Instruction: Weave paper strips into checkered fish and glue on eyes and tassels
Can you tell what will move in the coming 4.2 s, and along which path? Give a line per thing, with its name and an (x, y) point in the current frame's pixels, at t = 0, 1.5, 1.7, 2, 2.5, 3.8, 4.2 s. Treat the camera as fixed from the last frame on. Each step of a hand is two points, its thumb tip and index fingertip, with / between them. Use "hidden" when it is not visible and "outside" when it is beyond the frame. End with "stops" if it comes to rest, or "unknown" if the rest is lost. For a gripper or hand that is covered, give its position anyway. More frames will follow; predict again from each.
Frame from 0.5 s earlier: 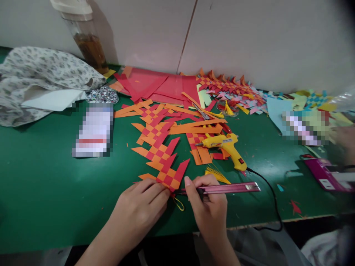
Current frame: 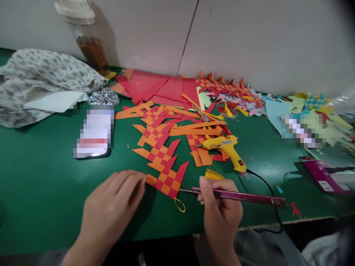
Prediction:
pink craft knife: (236, 196) (216, 181) (228, 186) (265, 179) (125, 107) (49, 156) (168, 110)
right hand: (201, 178)/(206, 190) (185, 169)/(189, 182) (186, 168)/(191, 182) (199, 157)/(205, 176) (103, 112)/(116, 120) (78, 146)/(72, 137) (152, 112)/(153, 115)

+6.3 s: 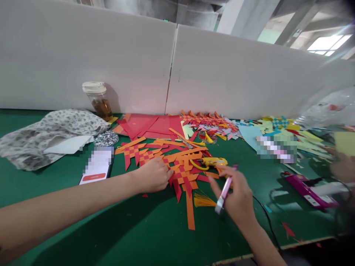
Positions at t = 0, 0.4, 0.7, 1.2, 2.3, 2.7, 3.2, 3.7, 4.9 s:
pink craft knife: (226, 190) (202, 229) (231, 179) (207, 129) (169, 187) (210, 164) (227, 179) (230, 190) (207, 197)
red and orange woven paper fish chain: (166, 163) (157, 167) (151, 166) stops
yellow hot glue gun: (216, 163) (216, 163) (216, 163) (216, 163) (216, 163) (216, 163) (211, 162) (207, 165) (183, 176)
orange paper strip: (190, 211) (188, 209) (207, 165) (175, 122) hidden hidden hidden hidden hidden
left hand: (168, 182)/(171, 175) (150, 178)/(160, 179) (146, 182)/(160, 179) (132, 185)/(155, 176) (149, 189)/(155, 184) (144, 189)/(155, 181) (152, 220)/(153, 222) (154, 211)/(162, 195) (154, 213)/(161, 202)
right hand: (212, 179)/(219, 177) (187, 217)/(191, 221) (212, 162)/(218, 166) (196, 129)/(197, 129) (167, 177)/(164, 187) (200, 154)/(203, 156) (213, 170)/(225, 173) (212, 177)/(226, 180) (198, 185)/(202, 194)

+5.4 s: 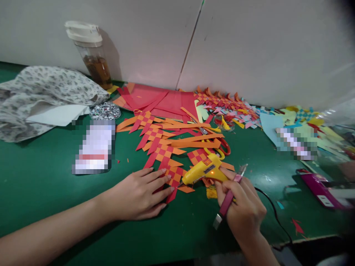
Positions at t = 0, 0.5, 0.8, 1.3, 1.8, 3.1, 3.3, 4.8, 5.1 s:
pink craft knife: (229, 197) (230, 186) (243, 185) (239, 210) (222, 230) (211, 232) (211, 243) (197, 224) (196, 223)
yellow hot glue gun: (206, 170) (208, 157) (221, 152) stops
yellow tassel: (211, 193) (211, 193) (211, 193) (218, 191) (186, 216) (194, 209) (180, 216) (180, 204) (179, 202)
left hand: (165, 204)/(173, 191) (165, 202)/(172, 191) (166, 203)/(171, 191) (163, 233)/(156, 234) (162, 187)/(158, 192) (171, 211)/(168, 201) (181, 237)/(174, 215) (136, 157)/(153, 145) (148, 166)/(156, 158)
right hand: (220, 181)/(221, 194) (212, 168)/(224, 171) (228, 165)/(238, 173) (227, 194)/(232, 200) (220, 213)/(243, 221) (196, 205)/(203, 222) (190, 223)/(200, 248) (186, 198)/(191, 212) (184, 198)/(191, 210)

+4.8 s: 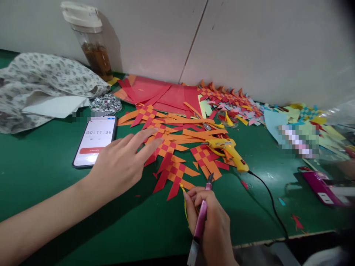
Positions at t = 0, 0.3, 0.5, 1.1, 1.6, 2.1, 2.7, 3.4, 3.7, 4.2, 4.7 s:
pink craft knife: (201, 219) (200, 219) (200, 219) (269, 212) (229, 172) (222, 172) stops
yellow tassel: (185, 199) (184, 198) (188, 198) (195, 212) stops
left hand: (140, 152)/(157, 140) (152, 161)/(160, 153) (155, 162)/(160, 157) (189, 254)/(200, 215) (189, 252)/(195, 206) stops
right hand: (189, 194)/(195, 208) (188, 193)/(195, 206) (186, 194)/(193, 204) (237, 180)/(227, 186) (212, 164)/(211, 170) (201, 165)/(212, 177) (199, 165)/(211, 179) (200, 166)/(211, 179) stops

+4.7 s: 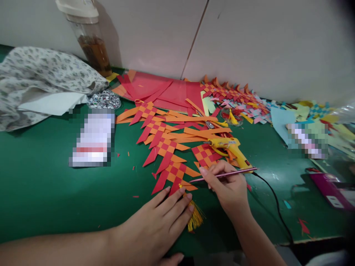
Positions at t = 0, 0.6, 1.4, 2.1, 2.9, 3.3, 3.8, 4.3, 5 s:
pink craft knife: (224, 175) (224, 176) (224, 177) (224, 178) (225, 177) (226, 177) (224, 177) (229, 170) (203, 158)
right hand: (201, 169)/(213, 181) (201, 169)/(214, 182) (201, 170)/(213, 182) (199, 172)/(212, 182) (201, 172)/(213, 183) (201, 172)/(214, 183) (199, 171)/(212, 182) (205, 165)/(205, 165) (191, 158)/(195, 166)

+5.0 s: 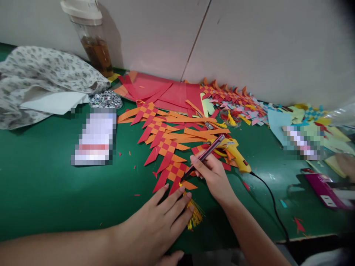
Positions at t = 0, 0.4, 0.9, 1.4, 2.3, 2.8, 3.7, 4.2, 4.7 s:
pink craft knife: (203, 157) (202, 157) (207, 157) (203, 158) (204, 158) (204, 158) (207, 158) (206, 158) (211, 159)

